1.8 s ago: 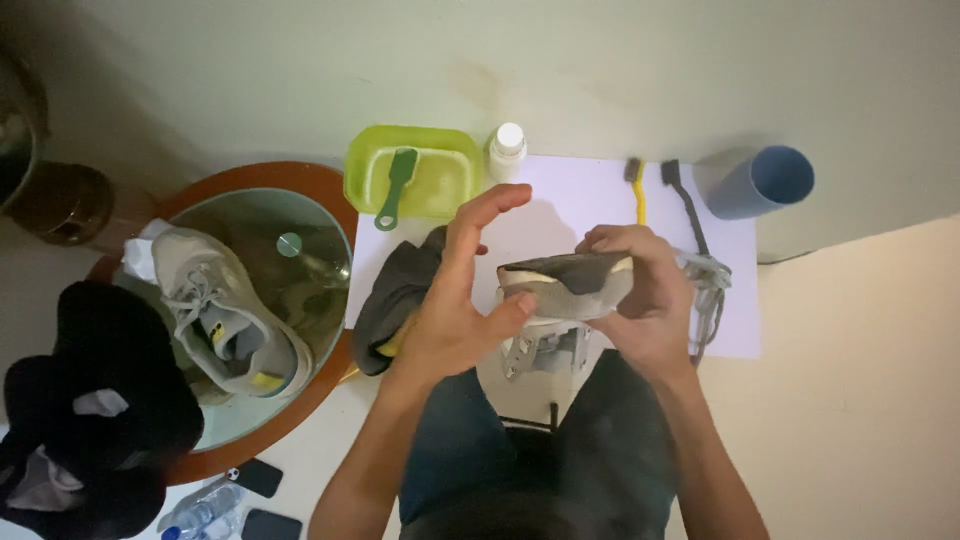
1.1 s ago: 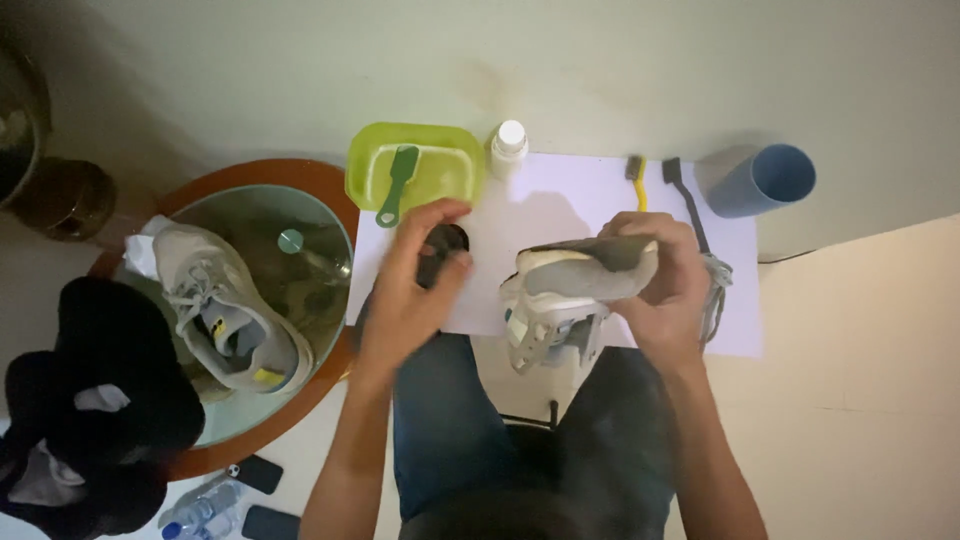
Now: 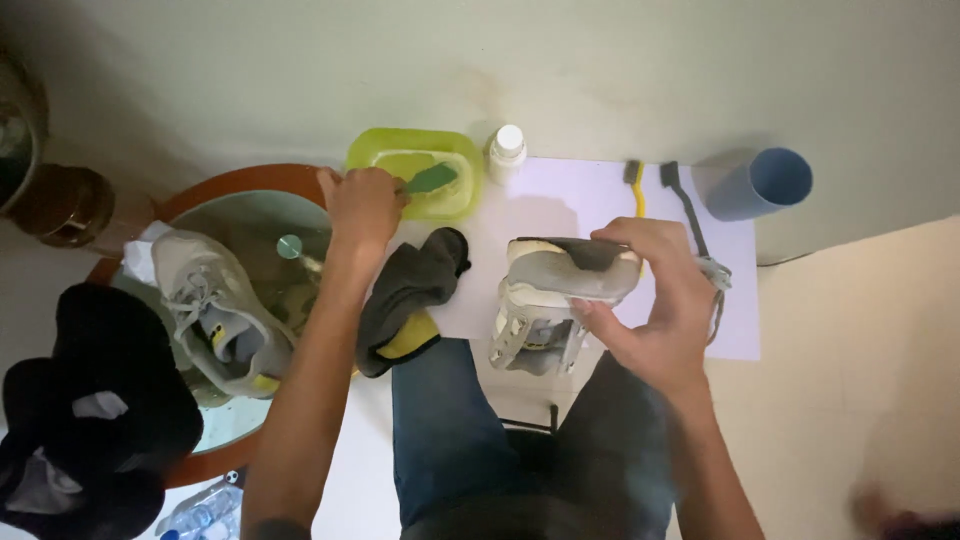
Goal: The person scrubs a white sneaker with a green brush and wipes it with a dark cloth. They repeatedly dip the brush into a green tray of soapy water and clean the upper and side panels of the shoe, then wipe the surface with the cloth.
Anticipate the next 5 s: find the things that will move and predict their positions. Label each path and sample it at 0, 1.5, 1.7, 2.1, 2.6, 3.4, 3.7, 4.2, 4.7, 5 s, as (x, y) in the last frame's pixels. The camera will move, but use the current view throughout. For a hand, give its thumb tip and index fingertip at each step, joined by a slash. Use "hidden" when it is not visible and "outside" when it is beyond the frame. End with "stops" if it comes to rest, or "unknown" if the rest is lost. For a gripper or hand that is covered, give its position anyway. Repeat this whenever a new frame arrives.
white unlaced sneaker: (558, 295) (518, 307) (527, 296) (525, 297) (526, 289) (528, 287) (529, 288) (533, 294) stops
green scrub brush: (420, 183) (531, 254) (464, 218) (517, 262) (444, 192) (537, 289) (530, 288) (465, 226) (508, 267) (493, 255)
left hand: (400, 200)/(396, 203) (509, 221)/(479, 224) (433, 173)/(414, 192) (479, 211)/(455, 224) (432, 172)/(412, 181) (513, 244)/(494, 242) (495, 234)/(484, 232) (448, 167)/(441, 177) (480, 212)/(469, 221) (469, 206)/(462, 213)
right hand: (579, 296)/(608, 236) (519, 284)/(565, 224) (523, 282)/(568, 222) (531, 283)/(562, 219) (521, 279)/(558, 223) (524, 287)/(563, 230) (535, 282)/(570, 240) (543, 299)/(579, 250) (530, 307)/(574, 257) (547, 301)/(579, 253)

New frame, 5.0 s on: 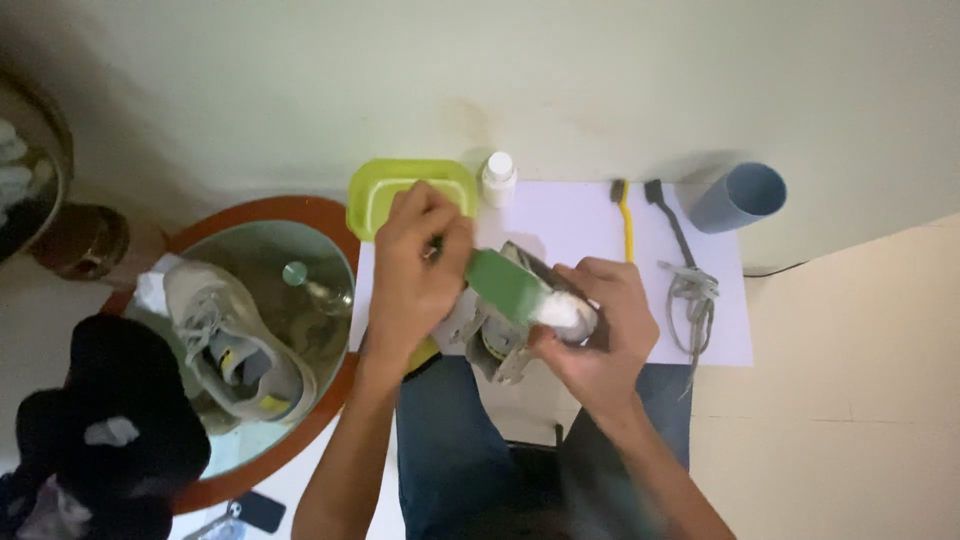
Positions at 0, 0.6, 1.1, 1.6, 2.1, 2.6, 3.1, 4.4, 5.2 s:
white unlaced sneaker: (528, 316) (523, 303) (520, 297) (519, 305) (528, 306) (538, 298) (524, 315) (539, 329) (537, 338)
green scrub brush: (487, 274) (463, 250) (508, 296) (512, 293) (480, 241) (540, 333) (466, 245) (504, 296) (480, 269)
left hand: (465, 231)/(458, 237) (422, 201)/(409, 216) (479, 268)/(482, 277) (495, 260)/(473, 267) (440, 198)/(429, 209) (525, 293)/(506, 291) (419, 199)/(412, 213) (474, 243)/(457, 250) (459, 218)/(452, 229)
right hand: (541, 317)/(567, 270) (520, 301)/(554, 255) (522, 302)/(562, 253) (521, 310)/(558, 266) (528, 304)/(575, 272) (530, 307)/(573, 275) (526, 310)/(571, 280) (549, 336)/(586, 299) (554, 348)/(587, 315)

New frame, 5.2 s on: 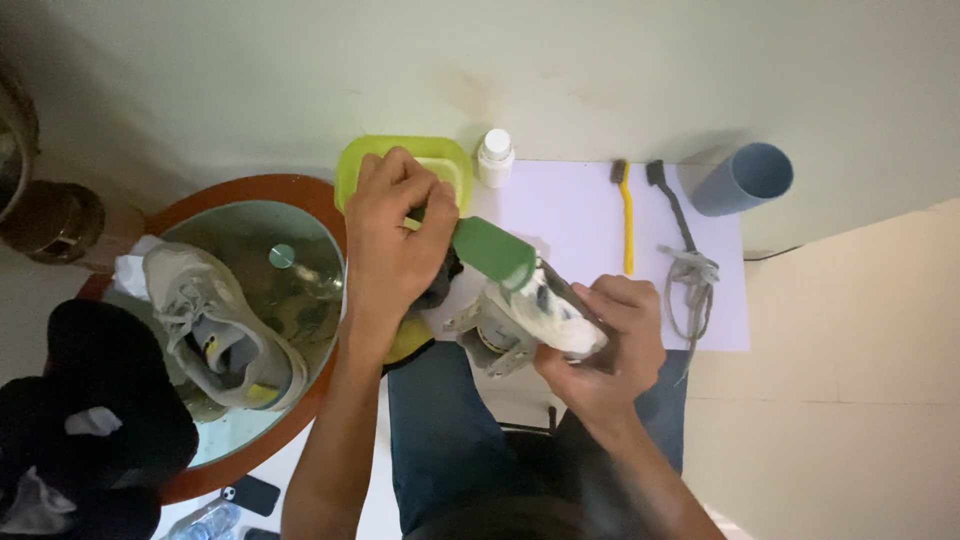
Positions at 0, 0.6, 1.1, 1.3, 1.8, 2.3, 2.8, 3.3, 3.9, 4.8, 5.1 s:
white unlaced sneaker: (533, 314) (543, 310) (528, 321) (536, 308) (529, 317) (539, 296) (522, 303) (526, 287) (528, 272) (538, 269) (541, 258)
green scrub brush: (474, 240) (525, 322) (480, 262) (514, 308) (486, 272) (531, 312) (479, 269) (511, 278) (529, 275) (537, 300) (546, 301)
left hand: (451, 184)/(444, 196) (499, 261)/(479, 266) (458, 204)/(450, 209) (483, 247)/(467, 250) (456, 214)/(445, 214) (500, 277)/(479, 271) (446, 226)/(428, 227) (470, 246)/(461, 254) (490, 234)/(487, 237) (501, 237)/(494, 256) (516, 248)/(498, 256)
right hand: (550, 324)/(586, 289) (542, 318)/(588, 285) (541, 331)/(579, 296) (539, 313)/(586, 283) (541, 318)/(578, 278) (524, 308)/(578, 271) (524, 306)/(562, 267) (532, 302)/(569, 253) (540, 290)/(577, 245) (529, 293)/(567, 253) (528, 285)/(573, 248)

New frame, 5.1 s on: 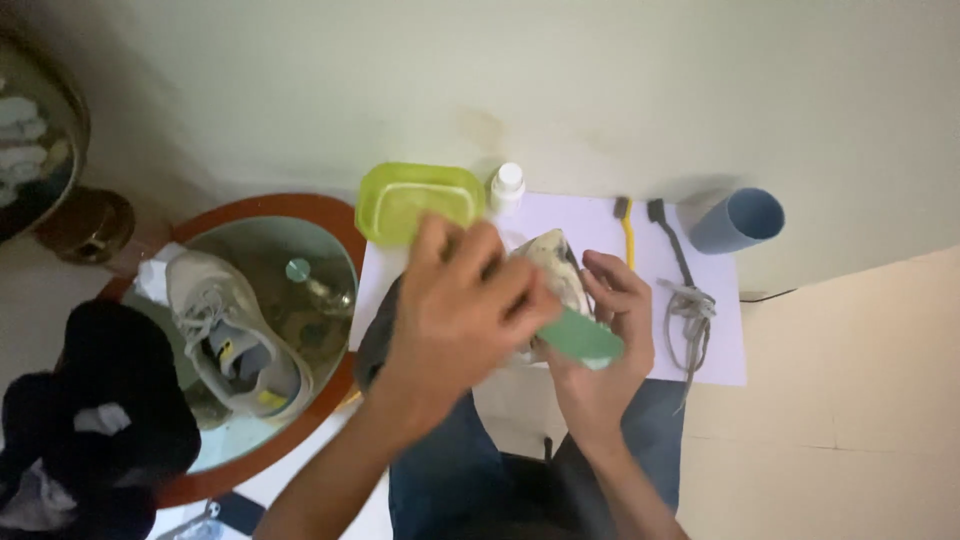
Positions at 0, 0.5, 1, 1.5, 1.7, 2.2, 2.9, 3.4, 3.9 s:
white unlaced sneaker: (552, 288) (532, 314) (556, 293) (530, 314) (529, 314) (536, 309) (549, 304) (532, 317) (551, 302)
green scrub brush: (558, 327) (500, 266) (558, 340) (516, 299) (506, 291) (534, 337) (550, 346) (485, 256) (548, 339)
left hand: (531, 277)/(515, 283) (467, 227)/(451, 226) (509, 293)/(514, 293) (485, 296)/(486, 281) (470, 284)/(468, 274) (511, 284)/(495, 270) (526, 302)/(523, 259) (452, 191)/(422, 153) (528, 287)/(518, 249)
right hand: (539, 312)/(582, 280) (533, 318)/(578, 296) (537, 323)/(583, 290) (530, 332)/(573, 301) (530, 332)/(573, 297) (523, 337)/(571, 305) (531, 331)/(575, 299) (535, 335)/(575, 301) (538, 325)/(582, 297)

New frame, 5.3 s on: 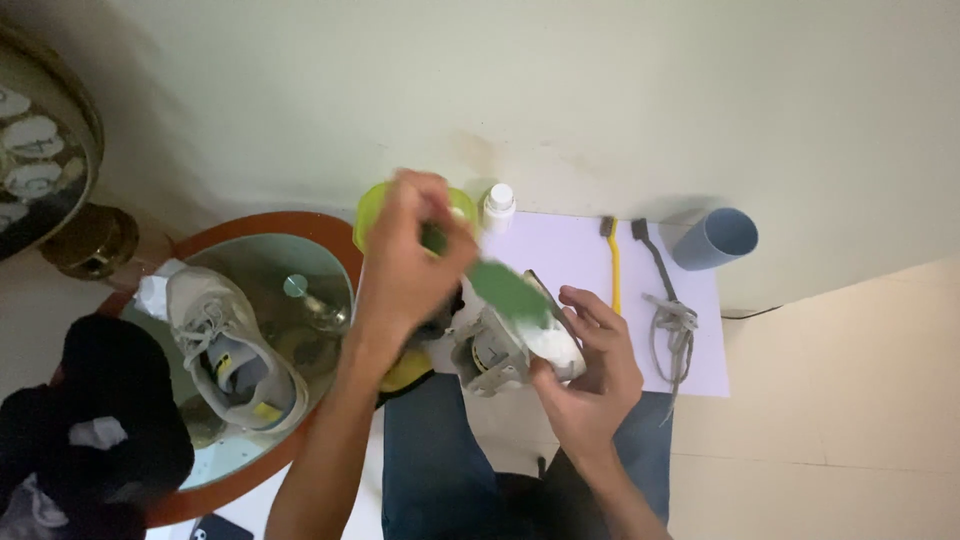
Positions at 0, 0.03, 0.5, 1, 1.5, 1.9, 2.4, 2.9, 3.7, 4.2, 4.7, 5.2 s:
white unlaced sneaker: (522, 341) (521, 339) (520, 342) (531, 333) (531, 339) (533, 345) (529, 346) (524, 338) (520, 338) (543, 323) (523, 337) (547, 320)
green scrub brush: (490, 280) (478, 262) (496, 307) (525, 339) (528, 333) (529, 344) (494, 291) (478, 288) (513, 317) (544, 352) (500, 301) (550, 360)
left hand: (467, 224)/(446, 201) (463, 222)/(441, 200) (477, 246)/(451, 222) (501, 284)/(480, 259) (507, 275)/(485, 246) (507, 280)/(489, 261) (479, 241)/(458, 213) (446, 232)/(420, 213) (483, 267)/(464, 242) (520, 299)/(503, 276) (469, 251)/(441, 236) (531, 322)/(514, 294)
right hand: (538, 351)/(568, 316) (538, 350)/(566, 315) (536, 351)/(563, 305) (533, 342)/(567, 305) (538, 345)/(570, 311) (535, 349)/(571, 317) (549, 358)/(579, 320) (543, 345)/(574, 319) (527, 357)/(567, 338) (533, 355)/(581, 328) stops

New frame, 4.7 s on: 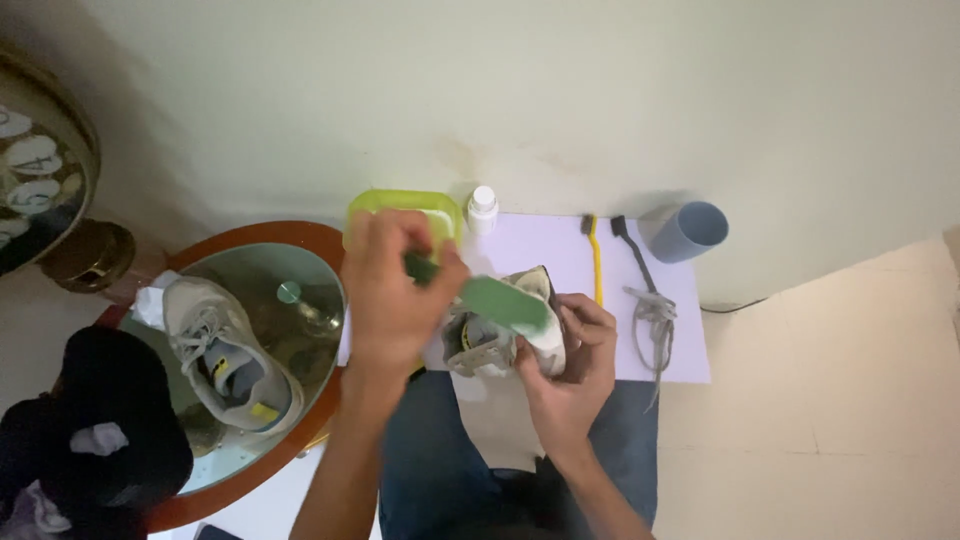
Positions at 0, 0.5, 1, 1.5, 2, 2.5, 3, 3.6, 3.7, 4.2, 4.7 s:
white unlaced sneaker: (507, 328) (529, 312) (503, 332) (503, 343) (521, 326) (516, 319) (528, 315) (516, 319) (516, 319) (527, 332) (514, 348)
green scrub brush: (483, 294) (530, 348) (446, 264) (491, 288) (507, 354) (507, 328) (402, 223) (400, 234) stops
dark grey and yellow cloth: (360, 334) (360, 334) (360, 334) (360, 334) (360, 334) (360, 334) (360, 334) (360, 334) (360, 334) (421, 317) (467, 287)
left hand: (451, 248)/(423, 233) (512, 313)/(495, 286) (417, 223)/(385, 211) (478, 251)/(467, 235) (476, 296)/(453, 278) (477, 281)/(460, 263) (363, 231)/(368, 231) (392, 251)/(371, 232) (393, 257)/(370, 240) (415, 344)/(403, 301) (439, 317)/(425, 273)
right hand: (519, 340)/(561, 318) (514, 343)/(557, 322) (515, 351)/(553, 324) (516, 355)/(552, 329) (509, 351)/(548, 317) (515, 351)/(551, 318) (546, 331)/(588, 298) (527, 337)/(570, 297) (530, 336)/(570, 296) (559, 331)/(571, 285) (527, 353)/(531, 304)

